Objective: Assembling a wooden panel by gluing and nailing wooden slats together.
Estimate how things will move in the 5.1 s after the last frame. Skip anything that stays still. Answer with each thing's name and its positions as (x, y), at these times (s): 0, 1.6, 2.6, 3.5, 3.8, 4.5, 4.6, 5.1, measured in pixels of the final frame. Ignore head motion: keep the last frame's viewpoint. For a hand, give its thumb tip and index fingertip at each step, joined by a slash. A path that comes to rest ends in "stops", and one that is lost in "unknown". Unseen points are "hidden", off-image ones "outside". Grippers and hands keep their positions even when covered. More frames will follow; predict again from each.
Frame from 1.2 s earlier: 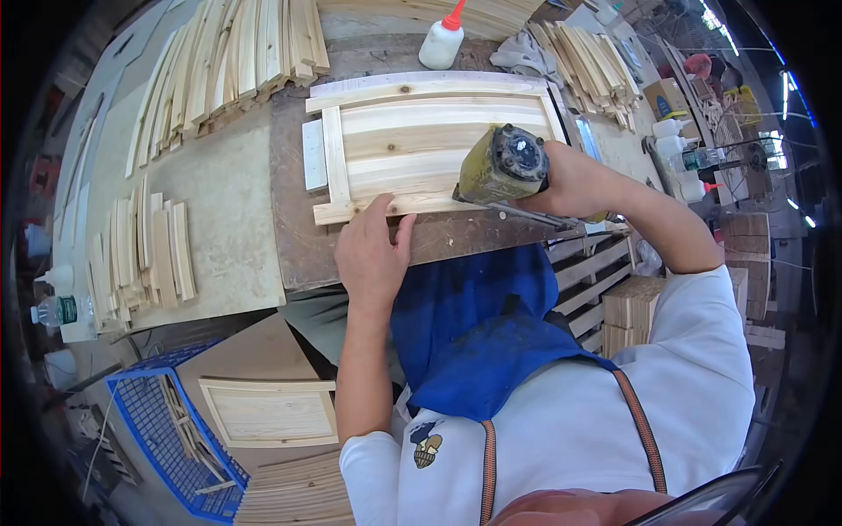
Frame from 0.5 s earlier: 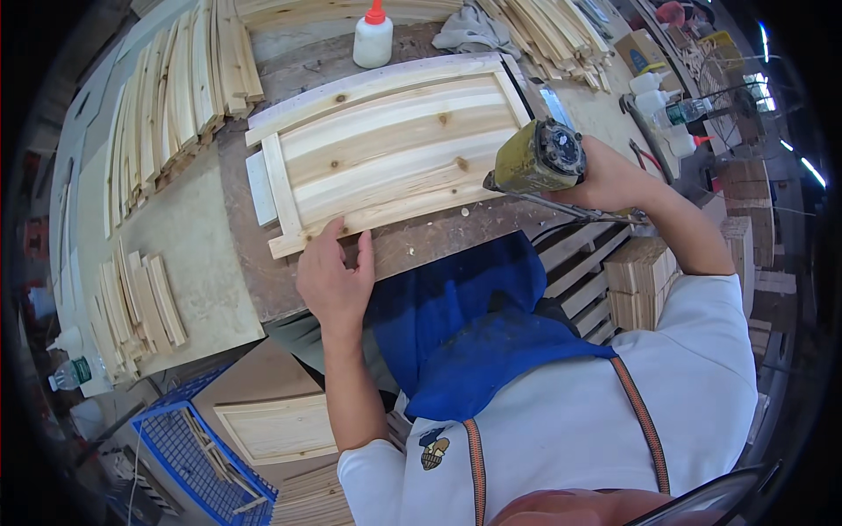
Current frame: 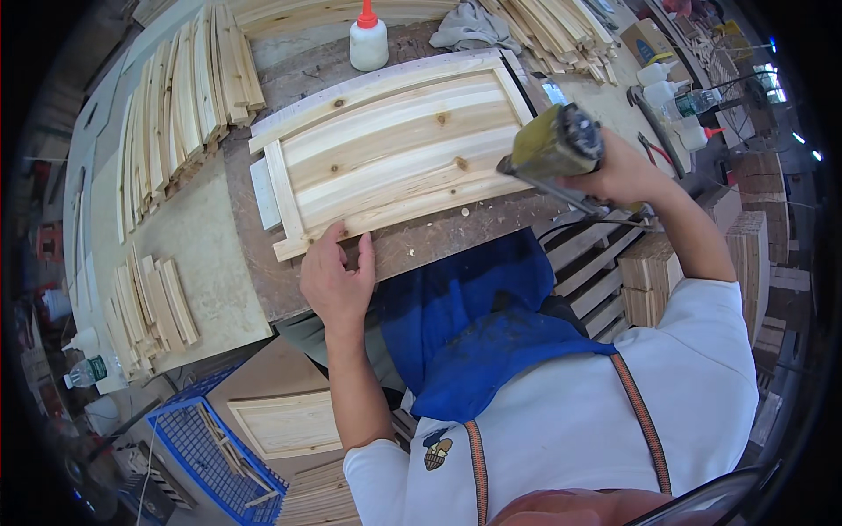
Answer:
yellow pneumatic nail gun: (559, 147) hidden (601, 124) stops
framed wooden panel: (395, 151) (170, 214) (296, 421) (284, 425) stops
plain wooden panel: hidden hidden hidden outside outside outside outside (432, 183)
left hand: (364, 239)/(341, 226) (135, 249)/(120, 252) (284, 405)/(270, 412) (291, 337)/(275, 335) (295, 335)/(282, 330) (296, 344)/(283, 337) (288, 351)/(277, 344) (297, 294)/(255, 277)
right hand: (562, 182)/(552, 159) (759, 327)/(790, 307) (489, 156)/(470, 128) (467, 7)/outside outside outside outside (573, 193)/(577, 173)

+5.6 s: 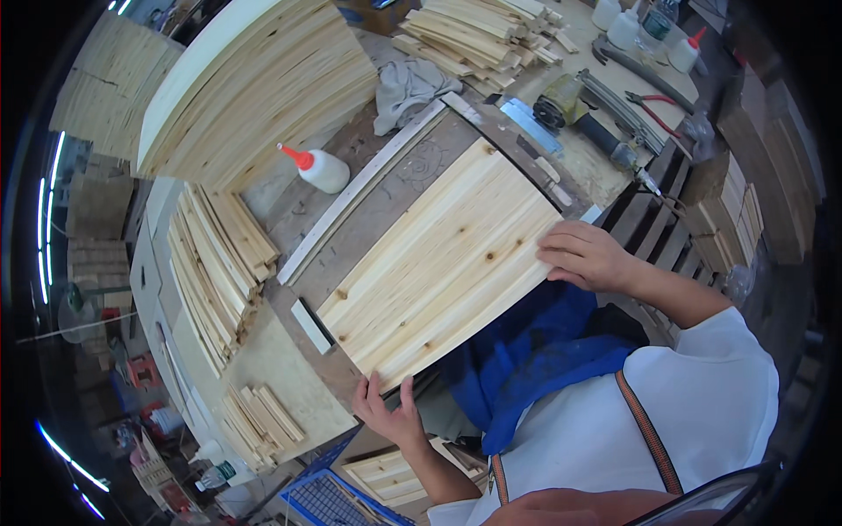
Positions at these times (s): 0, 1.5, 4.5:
plain wooden panel: (441, 263) (404, 243) (407, 238)
white glue bottle with red nozzle: (322, 170) (327, 158) (352, 306)
left hand: (407, 380)/(372, 375) (388, 335)/(356, 334) unknown
right hand: (553, 279)/(544, 255) (330, 136)/(313, 166) (359, 310)/(349, 278)

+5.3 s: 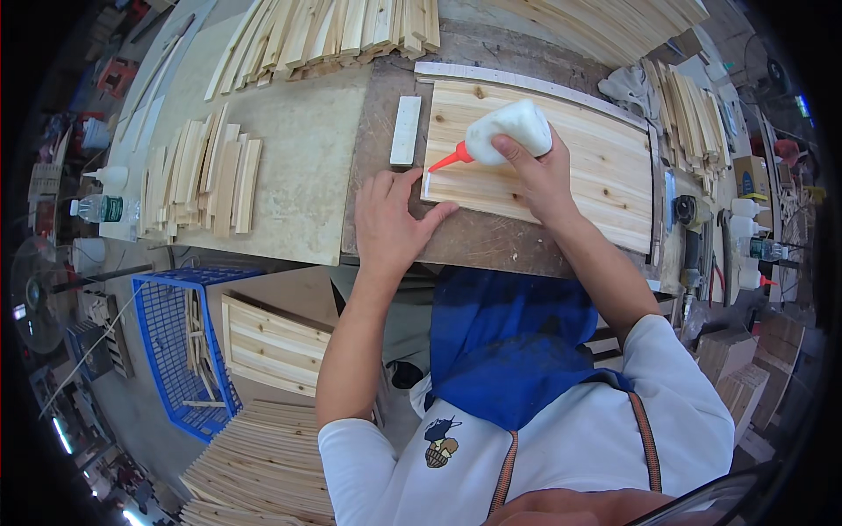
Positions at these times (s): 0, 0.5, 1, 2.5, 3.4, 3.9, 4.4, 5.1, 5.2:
white glue bottle with red nozzle: (503, 135) (506, 95) (508, 62) (626, 105) (686, 149) (689, 169) (695, 221) (691, 252) (685, 248)
left hand: (450, 208)/(417, 175) (450, 207)/(416, 175) (451, 210)/(417, 176) (432, 209)/(405, 178) (422, 203)/(396, 174) stops
right hand: (492, 140)/(503, 116) (495, 97)/(502, 84) (500, 60)/(506, 54) (619, 98)/(621, 95) (681, 141)/(683, 139) (685, 162)/(688, 158) (691, 215)/(691, 209) (681, 248)/(687, 238) (675, 244)/(681, 233)

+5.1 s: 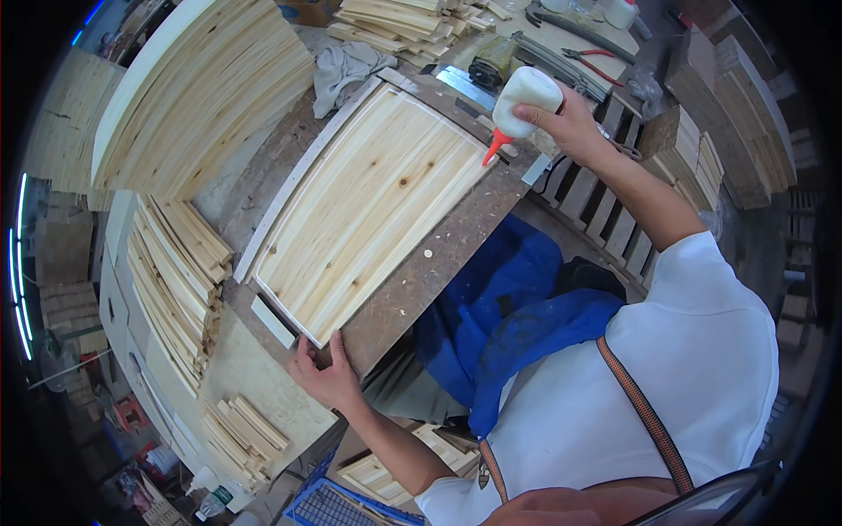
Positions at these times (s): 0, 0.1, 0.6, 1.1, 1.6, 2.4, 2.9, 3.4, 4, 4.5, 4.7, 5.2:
white glue bottle with red nozzle: (524, 104) (513, 110) (450, 156) (369, 226) (325, 272) (279, 207) (279, 137) (275, 148) (275, 158) stops
left hand: (334, 335)/(304, 339) (335, 335)/(305, 338) (335, 339)/(306, 335) (332, 344)/(310, 335) (316, 357)/(307, 344) (315, 365)/(309, 354) (316, 365)/(313, 355) (311, 361)/(300, 353) (216, 262)/(203, 280) (219, 257)/(206, 276) (221, 261)/(207, 278) (210, 259)/(207, 280)
right hand: (514, 112)/(513, 93) (503, 121)/(502, 98) (442, 173)/(439, 139) (371, 249)/(362, 211) (328, 297)/(320, 255) (271, 187)/(277, 202) (274, 126)/(270, 140) (274, 139)/(276, 149) (406, 10)/(248, 64) (621, 53)/(477, 75) (623, 113)/(510, 150) (482, 284)/(462, 289)

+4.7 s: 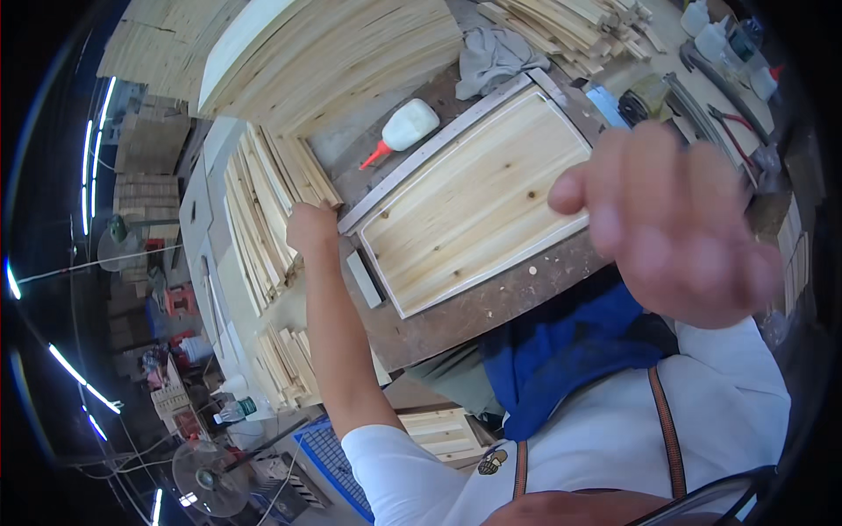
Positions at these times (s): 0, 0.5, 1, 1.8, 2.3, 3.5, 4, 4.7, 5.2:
long wooden slat: hidden (283, 179) (278, 225) (503, 296) (530, 300) (438, 173) (444, 158) (441, 148) (445, 146)
long wooden slat: hidden (290, 175) (283, 224) (520, 296) (549, 297) (559, 287) (560, 284) stops
left hand: (326, 204)/(307, 215) (315, 199)/(306, 216) (283, 297)/(298, 304) (383, 385)/(388, 383) (453, 348)/(442, 333) (424, 199)/(421, 184) (434, 175)/(432, 163) (435, 165)/(431, 160) (435, 161)/(433, 157)
right hand: (745, 307)/(657, 292) (569, 316)/(550, 313) (546, 371)/(529, 359) (550, 291)/(532, 268) (550, 306)/(543, 283) (577, 279)/(567, 266) unknown

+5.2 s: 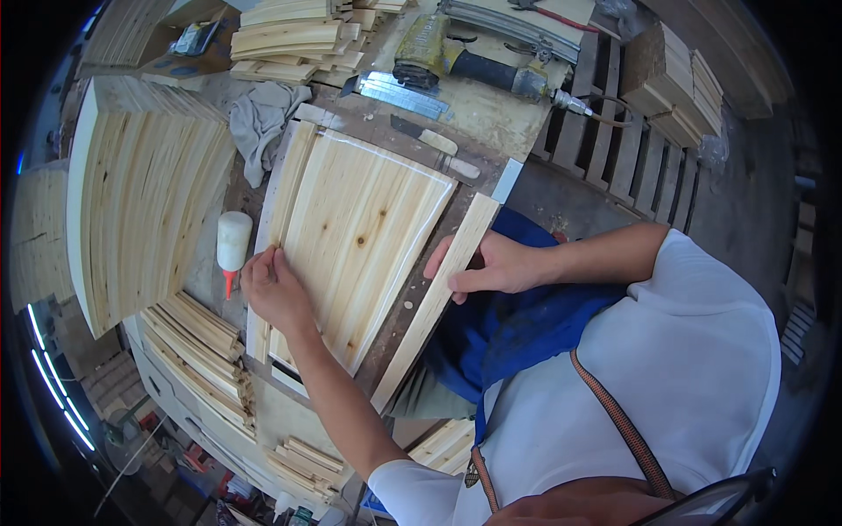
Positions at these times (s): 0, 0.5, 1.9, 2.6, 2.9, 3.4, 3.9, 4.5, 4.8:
long wooden slat: (278, 230) (272, 235) (277, 248) stops
long wooden slat: (437, 300) (431, 301) (402, 332) (398, 343) stops
short wooden slat: hidden hidden hidden (319, 2) (332, 65) (379, 307) (388, 323) (380, 335) (382, 331)
left hand: (275, 254)/(272, 250) (274, 252)/(271, 244) (419, 325)/(396, 328) (414, 331)/(402, 333) (411, 339)/(392, 342) (388, 312)/(382, 291) (351, 332)/(361, 318) (381, 333)/(370, 301) (375, 331)/(373, 299)
right hand: (447, 286)/(429, 277) (452, 274)/(430, 264) (335, 30)/(331, 13) (339, 15)/(345, 3) (383, 70)/(388, 72) (452, 296)/(447, 290) (459, 315)/(453, 310) (450, 332)/(427, 330) (452, 330)/(426, 322)

